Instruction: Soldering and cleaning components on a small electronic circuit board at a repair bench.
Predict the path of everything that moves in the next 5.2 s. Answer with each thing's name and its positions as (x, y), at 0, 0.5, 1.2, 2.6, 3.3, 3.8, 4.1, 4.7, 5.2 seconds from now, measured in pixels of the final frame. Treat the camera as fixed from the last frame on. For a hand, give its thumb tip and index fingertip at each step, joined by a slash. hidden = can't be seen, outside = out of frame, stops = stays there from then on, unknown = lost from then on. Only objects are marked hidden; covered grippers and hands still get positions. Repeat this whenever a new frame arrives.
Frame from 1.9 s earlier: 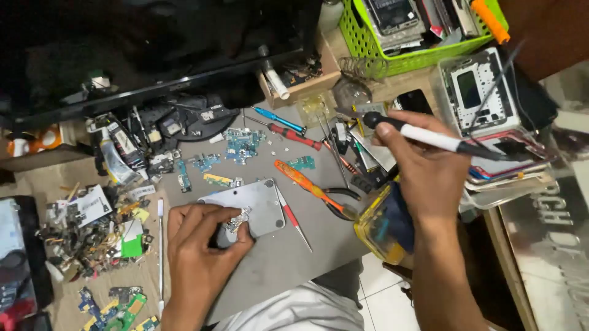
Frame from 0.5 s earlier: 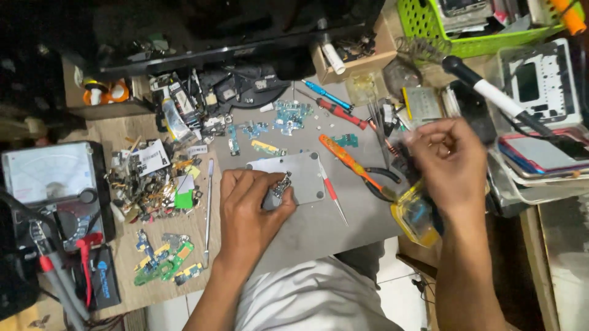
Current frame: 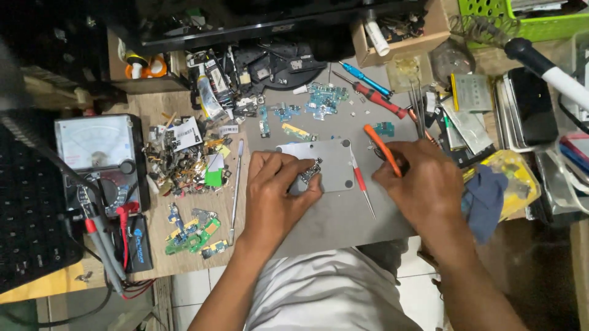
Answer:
small black circuit board: (310, 172) (304, 177) (303, 172) (302, 172) (311, 169) (341, 197) (335, 202) (340, 195) (332, 200)
orange toothbrush: (385, 151) (369, 171) (376, 166) (365, 176) (376, 157) (371, 158) stops
left hand: (316, 175)/(314, 162) (314, 174)/(310, 167) (313, 175)/(308, 165) (313, 173)/(308, 166) (315, 173)/(308, 171) (341, 207)/(339, 181) (331, 202)/(337, 189) (352, 228)/(350, 179) (338, 218)/(330, 179)
right hand: (388, 164)/(389, 149) (383, 174)/(381, 167) (387, 174)/(384, 163) (379, 177)/(381, 169) (392, 179)/(381, 170) (356, 201)/(354, 177) (351, 202)/(353, 178) (356, 200)/(368, 177) (346, 207)/(360, 189)

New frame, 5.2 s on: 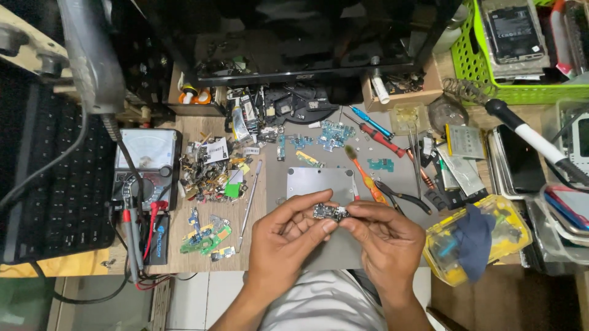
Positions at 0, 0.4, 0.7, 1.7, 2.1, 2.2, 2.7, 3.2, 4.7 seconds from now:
small black circuit board: (330, 212) (328, 217) (327, 216) (328, 219) (308, 207) (308, 208) (307, 216) (309, 221) (310, 223)
left hand: (333, 226)/(330, 193) (331, 229)/(326, 200) (331, 228)/(326, 201) (332, 230)/(326, 202) (316, 222)/(306, 194) (316, 222)/(304, 195) (315, 233)/(304, 203) stops
right hand: (343, 223)/(356, 207) (345, 224)/(353, 209) (344, 224)/(353, 209) (347, 224)/(359, 208) (527, 196)/(519, 205) unknown

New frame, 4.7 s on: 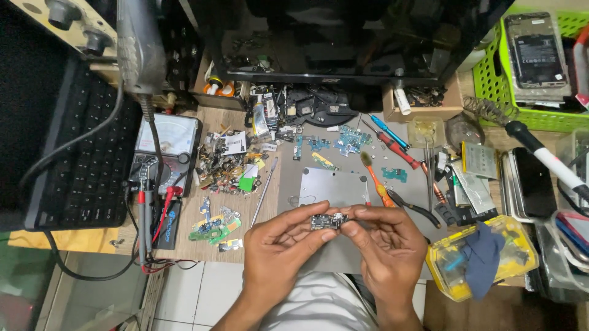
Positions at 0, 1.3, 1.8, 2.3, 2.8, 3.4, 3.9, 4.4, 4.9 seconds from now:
left hand: (332, 237)/(325, 204) (323, 232)/(315, 206) (322, 233)/(313, 207) (325, 235)/(313, 209) (322, 234)/(312, 210) (327, 236)/(318, 211) (323, 231)/(314, 208) (320, 234)/(310, 210) (320, 238)/(311, 214)
right hand: (349, 226)/(360, 214) (338, 234)/(347, 224) (338, 232)/(346, 224) (340, 231)/(346, 222) (338, 231)/(344, 222) (343, 228)/(349, 215) (341, 226)/(345, 214) (337, 229)/(342, 216) (339, 231)/(343, 217)

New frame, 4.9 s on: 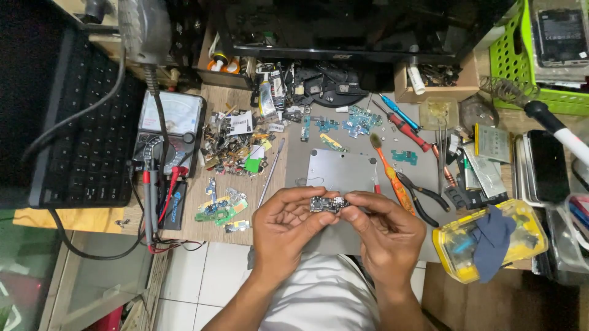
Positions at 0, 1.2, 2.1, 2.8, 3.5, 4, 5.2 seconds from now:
small black circuit board: (328, 204) (328, 200) (332, 206) (324, 209) (323, 214) (333, 183) outside
red-grip metal tweezers: (376, 188) (376, 188) (444, 216) (433, 228) (415, 236) (423, 205) hidden
left hand: (332, 218)/(322, 193) (330, 210)/(322, 190) (337, 217)/(327, 199) (329, 220)/(318, 200) (331, 227)/(319, 205) (341, 195)/(329, 175) (445, 3)/outside
right hand: (350, 211)/(354, 197) (441, 177)/(445, 167) (419, 216)/(419, 207) (404, 226)/(415, 218) (378, 226)/(412, 230) (381, 201)/(418, 201) outside

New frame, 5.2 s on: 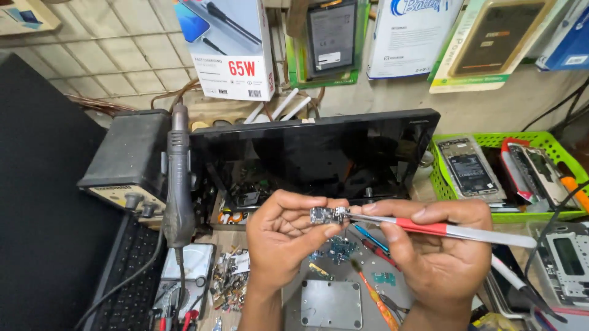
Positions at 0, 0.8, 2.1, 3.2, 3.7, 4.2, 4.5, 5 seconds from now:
small black circuit board: (328, 215) (322, 209) (319, 210) (319, 216) stops
red-grip metal tweezers: (440, 229) (417, 209) (412, 210) (414, 218) (412, 219) (409, 226) stops
left hand: (338, 232)/(321, 208) (332, 225)/(315, 203) (329, 223)/(314, 203) (329, 229)/(311, 208) stops
right hand: (388, 227)/(428, 216) (374, 214)/(409, 204) (368, 215)/(399, 207) (367, 220)/(397, 214) (364, 220)/(396, 214) (361, 223)/(391, 218) (364, 220)/(397, 216) (364, 221)/(397, 217)

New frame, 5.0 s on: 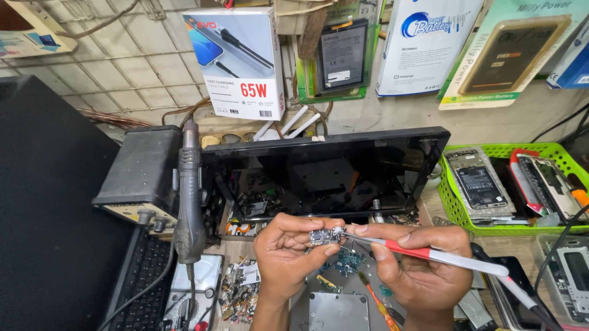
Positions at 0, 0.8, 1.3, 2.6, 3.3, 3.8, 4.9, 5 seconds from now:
small black circuit board: (327, 236) (327, 237) (327, 237) (327, 235) (327, 235) (328, 236) (319, 215) (317, 214)
red-grip metal tweezers: (425, 253) (424, 249) (427, 252) (427, 249) (426, 249) (427, 249) (404, 224) (402, 223)
left hand: (338, 249)/(318, 228) (338, 251)/(317, 230) (339, 251)/(317, 230) (337, 250)/(318, 227) (336, 249)/(318, 228) (338, 250)/(318, 229) (328, 227)/(311, 211) (327, 227)/(310, 210)
right hand: (376, 244)/(408, 240) (375, 243)/(408, 238) (377, 243)/(409, 239) (379, 240)/(415, 237) (377, 239)/(413, 235) (378, 239)/(413, 237) (367, 217)/(396, 215) (365, 216)/(394, 213)

